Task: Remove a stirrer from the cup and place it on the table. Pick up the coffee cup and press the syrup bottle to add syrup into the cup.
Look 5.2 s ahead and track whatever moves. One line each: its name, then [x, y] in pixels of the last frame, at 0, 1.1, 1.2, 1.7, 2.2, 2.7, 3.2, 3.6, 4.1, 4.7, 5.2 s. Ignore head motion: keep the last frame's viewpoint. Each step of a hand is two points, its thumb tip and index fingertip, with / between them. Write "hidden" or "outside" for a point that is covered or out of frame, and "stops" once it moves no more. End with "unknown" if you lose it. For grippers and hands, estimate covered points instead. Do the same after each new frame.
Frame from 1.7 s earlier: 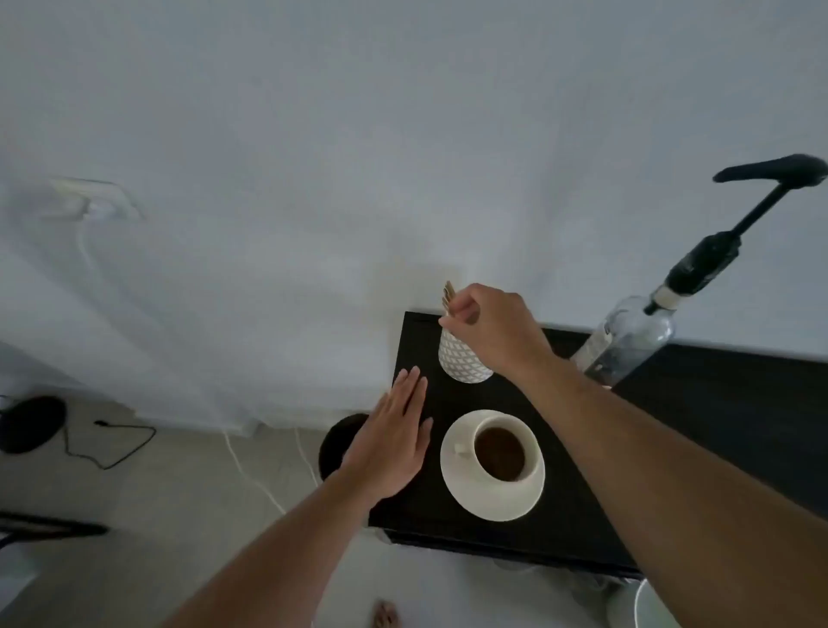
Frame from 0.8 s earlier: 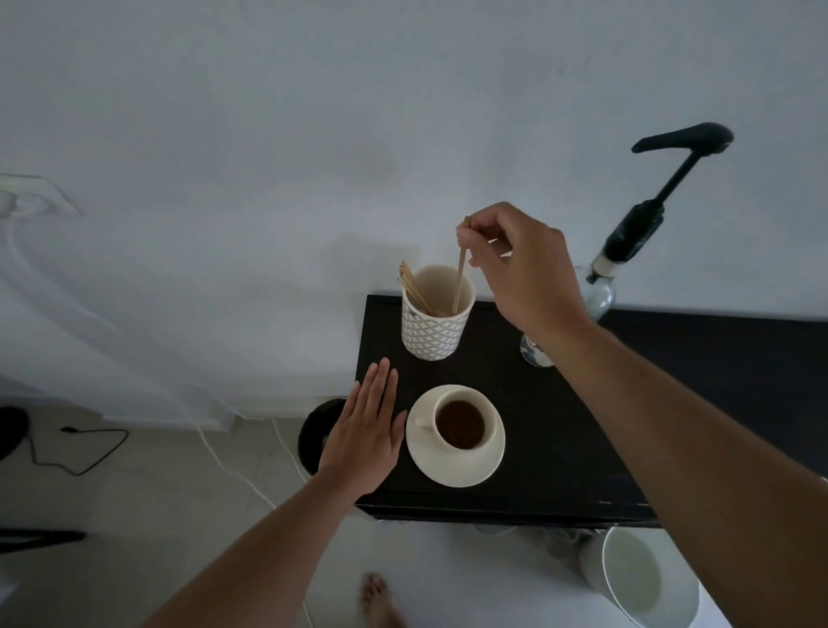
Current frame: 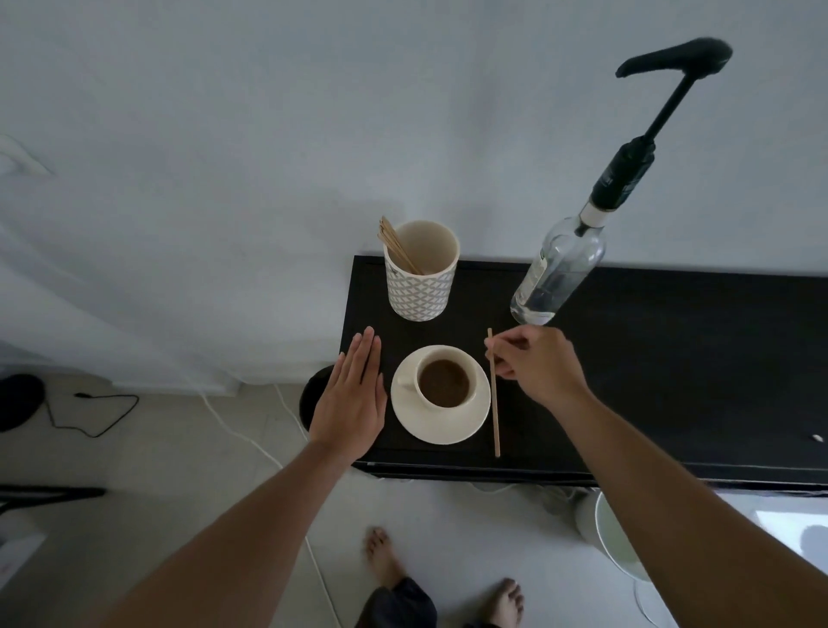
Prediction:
white coffee cup: [444, 379] [444, 379] [444, 379] [445, 380] [483, 323] [549, 168] [602, 101] [595, 102] [577, 135] [593, 107] [585, 112]
black syrup bottle pump head: [683, 57] [683, 57] [683, 57] [683, 57] [683, 57] [674, 57] [659, 65] [651, 72] [638, 105] [652, 70] [641, 84]
left hand: [380, 376]/[374, 340] [379, 369]/[374, 337] [379, 362]/[374, 336] [459, 419]/[439, 354] [508, 358]/[477, 297] [585, 208]/[545, 139] [641, 136]/[601, 73] [638, 128]/[590, 67] [626, 162]/[565, 104] [636, 137]/[578, 74] [626, 142]/[572, 77]
right hand: [490, 341]/[491, 343] [480, 350]/[482, 359] [484, 349]/[487, 360] [506, 321]/[506, 315] [627, 123]/[611, 130] outside/[642, 32] [668, 15]/[613, 77] [659, 18]/[607, 76] [647, 53]/[595, 107] [670, 21]/[615, 70] [661, 31]/[607, 81]

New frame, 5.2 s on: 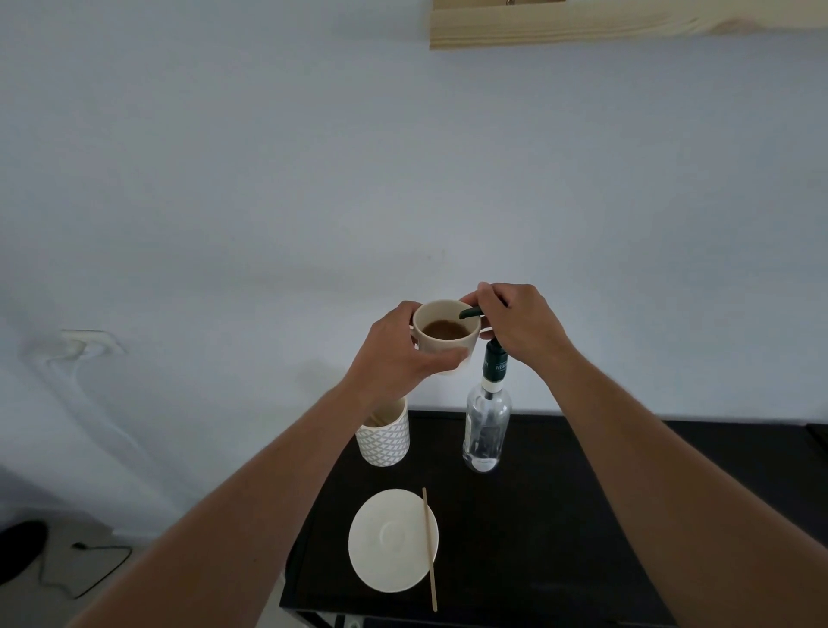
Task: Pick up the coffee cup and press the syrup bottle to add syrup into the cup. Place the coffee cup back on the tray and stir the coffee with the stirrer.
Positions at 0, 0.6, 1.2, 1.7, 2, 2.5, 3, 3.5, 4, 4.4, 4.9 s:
wooden stirrer: [430, 549] [430, 549] [430, 549] [430, 549] [430, 549] [430, 549] [430, 549] [430, 549] [430, 549] [426, 544] [425, 527]
white coffee cup: [446, 329] [446, 330] [443, 329] [442, 335] [439, 336] [438, 339] [431, 355] [393, 422] [369, 494] [372, 522] [379, 519]
left hand: [465, 349]/[436, 311] [465, 352]/[436, 315] [462, 349]/[432, 313] [464, 356]/[432, 321] [460, 357]/[429, 321] [459, 361]/[429, 325] [451, 380]/[424, 340] [414, 448]/[395, 398] [388, 527]/[367, 473] [388, 556]/[372, 497] [396, 557]/[376, 487]
right hand: [485, 286]/[465, 308] [485, 284]/[463, 307] [484, 285]/[462, 307] [483, 288]/[461, 313] [484, 283]/[463, 309] [483, 285]/[462, 311] [485, 280]/[467, 304] [552, 331]/[536, 341] [496, 493]/[496, 493] [423, 572]/[434, 585] [431, 571]/[435, 580]

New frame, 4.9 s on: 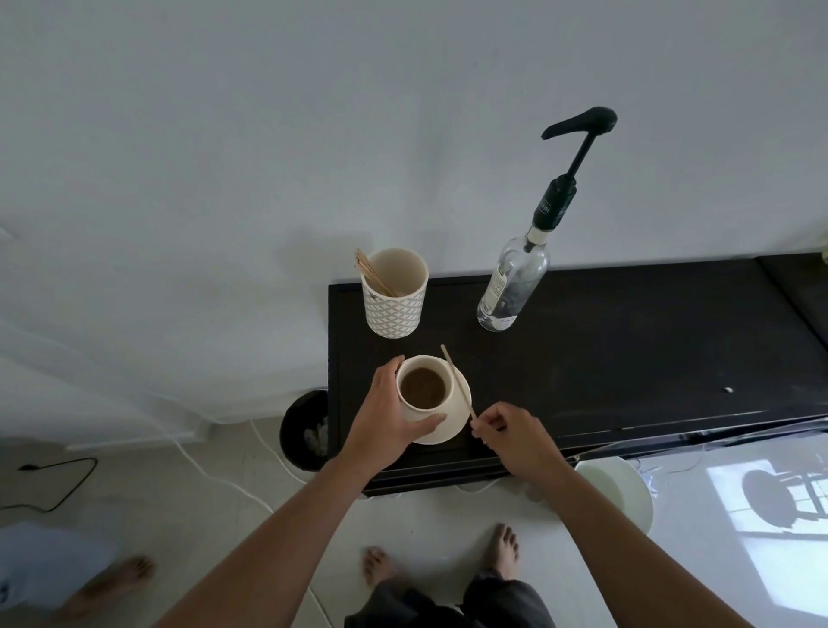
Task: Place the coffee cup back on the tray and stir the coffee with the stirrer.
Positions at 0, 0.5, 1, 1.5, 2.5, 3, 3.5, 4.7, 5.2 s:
wooden stirrer: [461, 386] [454, 389] [444, 382] [433, 365] [442, 366] [426, 366] [421, 381] [423, 377] [441, 384]
left hand: [447, 415]/[406, 357] [369, 395]/[358, 362] [378, 402]/[360, 367] stops
right hand: [473, 421]/[477, 428] [491, 395]/[490, 396] [454, 357]/[454, 358] [442, 341]/[441, 342] [449, 341]/[448, 343] [436, 349]/[434, 351] [428, 359]/[429, 364] [436, 353]/[430, 355] [445, 346]/[445, 351]

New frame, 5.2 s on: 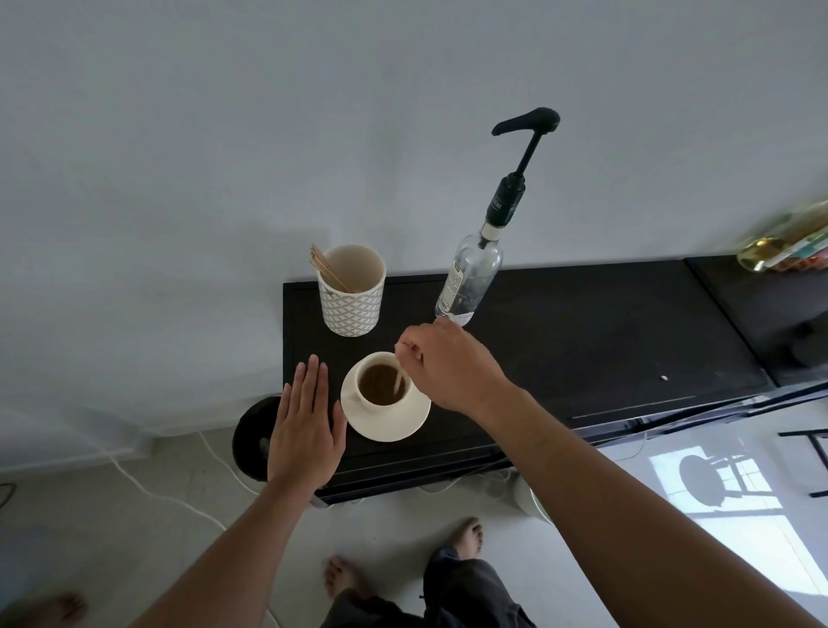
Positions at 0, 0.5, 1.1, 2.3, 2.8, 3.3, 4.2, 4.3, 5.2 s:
wooden stirrer: [399, 378] [400, 351] [404, 358] [373, 368] [398, 376] [386, 353] [401, 370] [410, 349] [407, 349]
left hand: [339, 401]/[319, 366] [339, 401]/[318, 366] [338, 401]/[318, 366] [337, 401]/[318, 366] [338, 401]/[318, 366] [339, 401]/[319, 366] [338, 401]/[317, 367] [339, 400]/[318, 366] [325, 392]/[320, 369]
right hand: [402, 339]/[403, 345] [410, 328]/[407, 332] [408, 329]/[410, 335] [377, 350]/[376, 356] [394, 339]/[400, 345] [390, 334]/[390, 337] [397, 333]/[402, 344] [413, 317]/[415, 325] [430, 310]/[424, 323]

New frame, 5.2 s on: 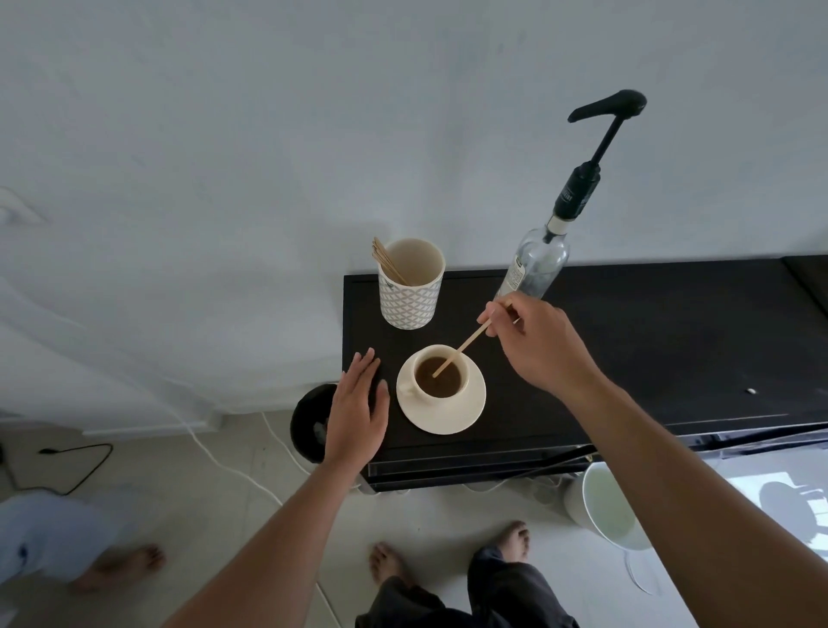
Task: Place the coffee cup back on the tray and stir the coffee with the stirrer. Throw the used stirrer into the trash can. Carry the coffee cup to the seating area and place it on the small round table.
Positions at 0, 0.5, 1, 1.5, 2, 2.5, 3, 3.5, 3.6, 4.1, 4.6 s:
wooden stirrer: [466, 344] [446, 342] [382, 347] [281, 368] [271, 392] hidden hidden hidden hidden hidden hidden
left hand: [382, 382]/[377, 360] [432, 324]/[439, 337] [382, 335]/[386, 346] [276, 369]/[279, 376] [269, 394]/[269, 403] [268, 400]/[270, 414] [271, 392]/[280, 397] [319, 350]/[329, 355] [337, 349]/[346, 355] [405, 357]/[397, 388] [418, 363]/[409, 392]
right hand: [492, 306]/[484, 319] [473, 284]/[459, 311] [417, 283]/[401, 311] [324, 360]/[333, 341] [336, 381]/[353, 342] [338, 382]/[353, 343] [319, 370]/[347, 340] [377, 326]/[391, 302] [397, 324]/[412, 302] [459, 343]/[467, 371] [464, 354]/[470, 373]

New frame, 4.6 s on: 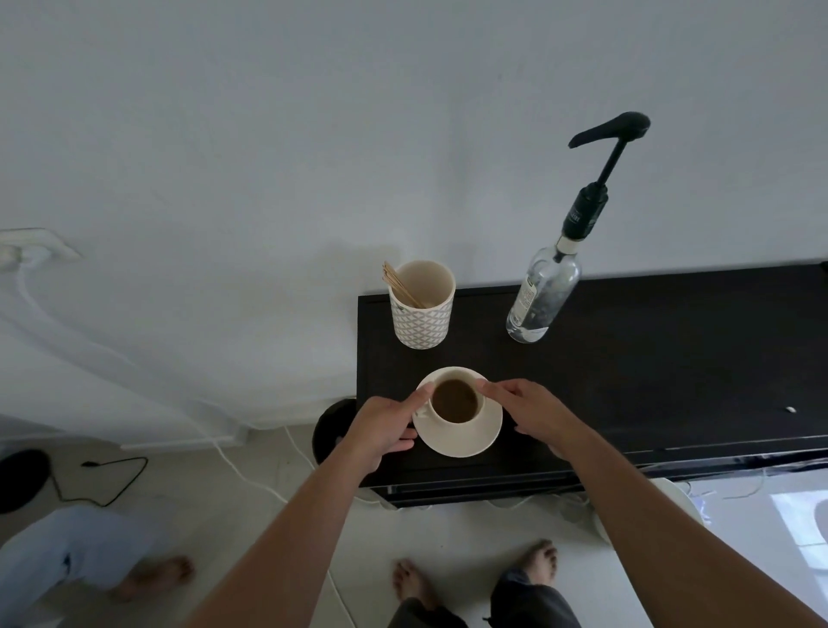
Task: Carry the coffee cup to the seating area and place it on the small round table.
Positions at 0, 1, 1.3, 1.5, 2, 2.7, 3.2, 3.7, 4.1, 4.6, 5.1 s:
white coffee cup: [455, 398] [438, 417] [407, 461] [371, 516] outside outside outside hidden hidden hidden hidden
white saucer: [457, 414] [441, 428] [413, 469] [383, 517] outside outside outside hidden hidden hidden hidden
left hand: [429, 384]/[422, 413] [412, 418]/[417, 444] [377, 480]/[393, 497] [335, 548]/[360, 553] outside outside unknown
right hand: [474, 377]/[484, 393] [451, 390]/[453, 395] [416, 431]/[419, 435] [376, 483]/[388, 492] outside outside unknown

